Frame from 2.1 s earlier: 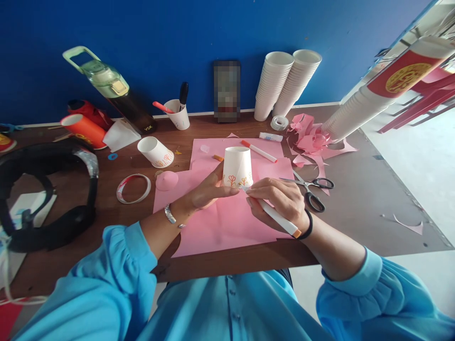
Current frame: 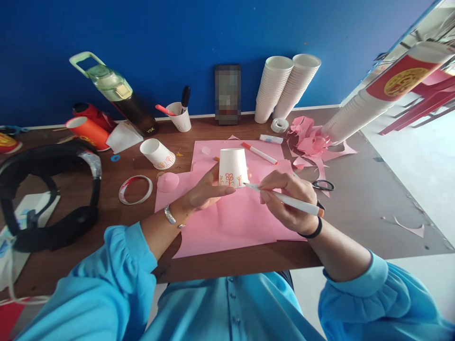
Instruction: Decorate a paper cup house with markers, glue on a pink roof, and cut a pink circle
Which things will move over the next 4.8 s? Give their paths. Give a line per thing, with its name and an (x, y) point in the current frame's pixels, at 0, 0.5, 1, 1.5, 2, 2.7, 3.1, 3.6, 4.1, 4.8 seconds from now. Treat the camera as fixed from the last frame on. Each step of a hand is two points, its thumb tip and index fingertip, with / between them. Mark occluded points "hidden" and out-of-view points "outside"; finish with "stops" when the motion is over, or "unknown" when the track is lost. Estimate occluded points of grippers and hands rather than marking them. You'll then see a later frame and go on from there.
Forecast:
white paper cup with flower drawings: (233, 168) (234, 168) (234, 169) (235, 169) (236, 170) (235, 169) (240, 176) (241, 172) (235, 164) (238, 167)
white marker with orange end: (287, 200) (283, 202) (284, 200) (284, 204) (282, 204) (298, 184) (268, 174) (266, 173) (289, 200) (261, 213)
left hand: (237, 191)/(244, 165) (237, 191)/(248, 168) (236, 192)/(246, 167) (238, 192)/(243, 166) (238, 194)/(242, 166) (235, 193)/(243, 167) (232, 197)/(247, 171) (244, 199)/(243, 164) (243, 186)/(231, 157) (246, 192)/(233, 160)
right hand: (263, 190)/(262, 196) (258, 191)/(257, 198) (261, 188)/(260, 196) (261, 193)/(260, 201) (259, 191)/(257, 199) (276, 180)/(270, 166) (241, 203)/(253, 162) (243, 190)/(252, 160) (268, 191)/(257, 175) (244, 200)/(239, 199)

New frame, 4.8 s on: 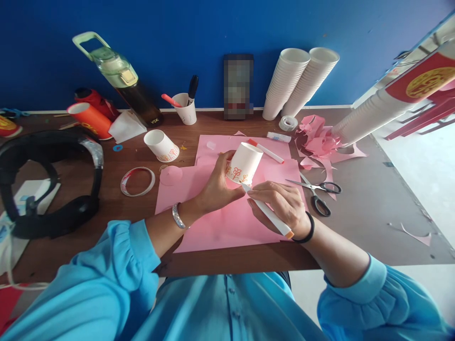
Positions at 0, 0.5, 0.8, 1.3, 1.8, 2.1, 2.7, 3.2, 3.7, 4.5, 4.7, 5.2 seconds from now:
white marker with orange end: (269, 212) (267, 210) (269, 210) (291, 194) (275, 169) (270, 169) (316, 194) (292, 206) stops
left hand: (251, 190)/(240, 156) (256, 192)/(241, 155) (252, 190)/(240, 156) (248, 183)/(238, 151) (247, 195)/(252, 163) (253, 197)/(252, 160) (245, 184)/(245, 161) (249, 188)/(248, 167) stops
right hand: (251, 198)/(247, 197) (250, 198)/(246, 195) (252, 196)/(247, 194) (271, 184)/(267, 175) (248, 190)/(263, 154) (250, 187)/(258, 155) (292, 182)/(281, 169) (270, 194)/(270, 199) (268, 193)/(267, 197) (272, 197)/(272, 203) (272, 196)/(271, 202) (268, 194)/(269, 200)

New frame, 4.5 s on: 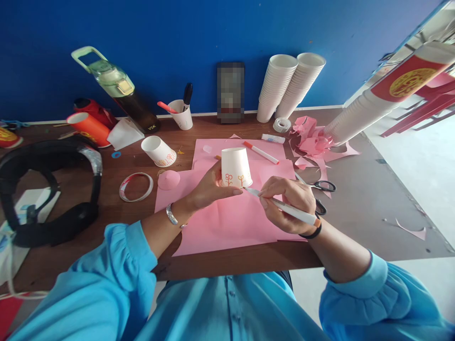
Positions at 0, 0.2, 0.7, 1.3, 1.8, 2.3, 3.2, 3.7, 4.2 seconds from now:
white paper cup with flower drawings: (235, 167) (236, 168) (237, 169) (237, 168) (234, 165) (235, 166) (235, 166) (238, 164) (245, 169)
white marker with orange end: (285, 207) (285, 207) (283, 206) (292, 176) (293, 198) (276, 211) (280, 211) (283, 171) (277, 170)
left hand: (245, 192)/(240, 168) (246, 192)/(241, 167) (247, 194)/(241, 169) (237, 193)/(240, 163) (246, 189)/(235, 155) (248, 191)/(236, 157) (247, 193)/(236, 157) (235, 186)/(241, 161) (237, 193)/(245, 163)
right hand: (266, 197)/(264, 203) (266, 196)/(263, 202) (262, 194)/(261, 200) (269, 177)/(268, 159) (272, 184)/(264, 178) (257, 194)/(255, 199) (260, 194)/(257, 200) (250, 193)/(266, 154) (246, 192)/(262, 160)

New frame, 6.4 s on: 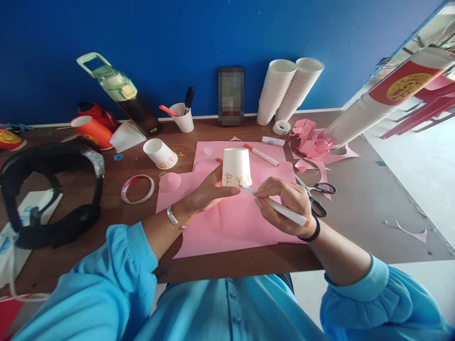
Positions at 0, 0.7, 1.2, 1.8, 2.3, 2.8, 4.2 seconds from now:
white marker with orange end: (279, 207) (282, 205) (283, 209) (279, 206) (288, 205) (287, 198) (274, 209)
left hand: (241, 190)/(245, 169) (240, 191)/(245, 168) (242, 192)/(243, 170) (244, 195)/(244, 170) (243, 196)/(243, 169) (242, 190)/(238, 160) (247, 193)/(242, 163)
right hand: (259, 197)/(258, 201) (264, 194)/(262, 200) (264, 198)/(262, 204) (259, 196)/(257, 200) (266, 198)/(261, 197) (271, 194)/(257, 177) (253, 193)/(251, 198)

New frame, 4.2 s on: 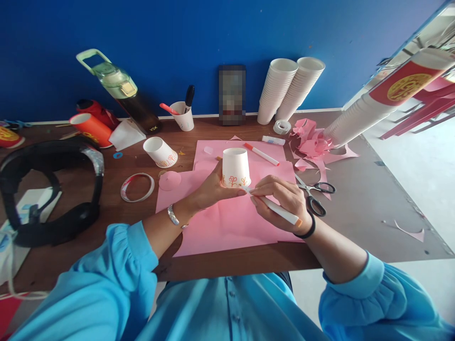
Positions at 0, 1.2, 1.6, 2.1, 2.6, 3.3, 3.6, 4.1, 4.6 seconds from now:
white paper cup with flower drawings: (236, 168) (242, 168) (225, 158) (235, 154) (236, 153) (236, 163) (230, 175) (228, 180) (219, 174)
white marker with orange end: (274, 207) (276, 167) (245, 159) (262, 152) (260, 152) (260, 161) (252, 172) (252, 173) (273, 212)
left hand: (247, 192)/(242, 162) (236, 191)/(249, 168) (237, 179)/(233, 153) (233, 174)/(234, 153) (229, 266)/(246, 224) (232, 194)/(222, 165) (233, 197)/(229, 169) (228, 203)/(231, 170) (224, 194)/(226, 166)
right hand: (254, 192)/(252, 197) (247, 186)/(257, 154) (233, 171)/(222, 148) (235, 173)/(249, 136) (238, 169)/(248, 134) (238, 179)/(244, 143) (232, 192)/(236, 156) (232, 193)/(233, 159) (256, 203)/(245, 198)

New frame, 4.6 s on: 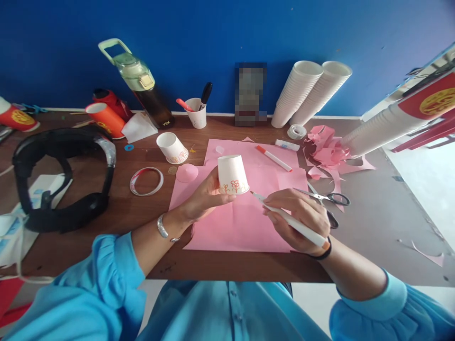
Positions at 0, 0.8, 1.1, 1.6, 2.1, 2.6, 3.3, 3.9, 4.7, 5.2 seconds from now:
white marker with orange end: (293, 222) (280, 227) (281, 207) (269, 170) (281, 166) (293, 166) (271, 154) (259, 158) (252, 158) (251, 161)
orange marker cap: (233, 160) (233, 160) (233, 160) (233, 160) (233, 160) (233, 160) (233, 160) (233, 160) (235, 151) (238, 156)
left hand: (237, 197)/(239, 168) (240, 199)/(240, 167) (243, 200)/(238, 162) (241, 199)/(231, 154) (213, 172)/(205, 155) (212, 168)/(206, 165) (211, 167)/(207, 166) (218, 156)/(226, 145) (237, 153)/(237, 153) (239, 158)/(238, 159)
right hand: (272, 210)/(263, 204) (262, 213)/(253, 210) (266, 203)/(260, 188) (260, 188)/(262, 158) (283, 178)/(271, 159) (287, 166)/(284, 174) (273, 156)/(271, 152) (258, 160)/(255, 153) (259, 161)/(252, 156) (256, 162)/(249, 158)

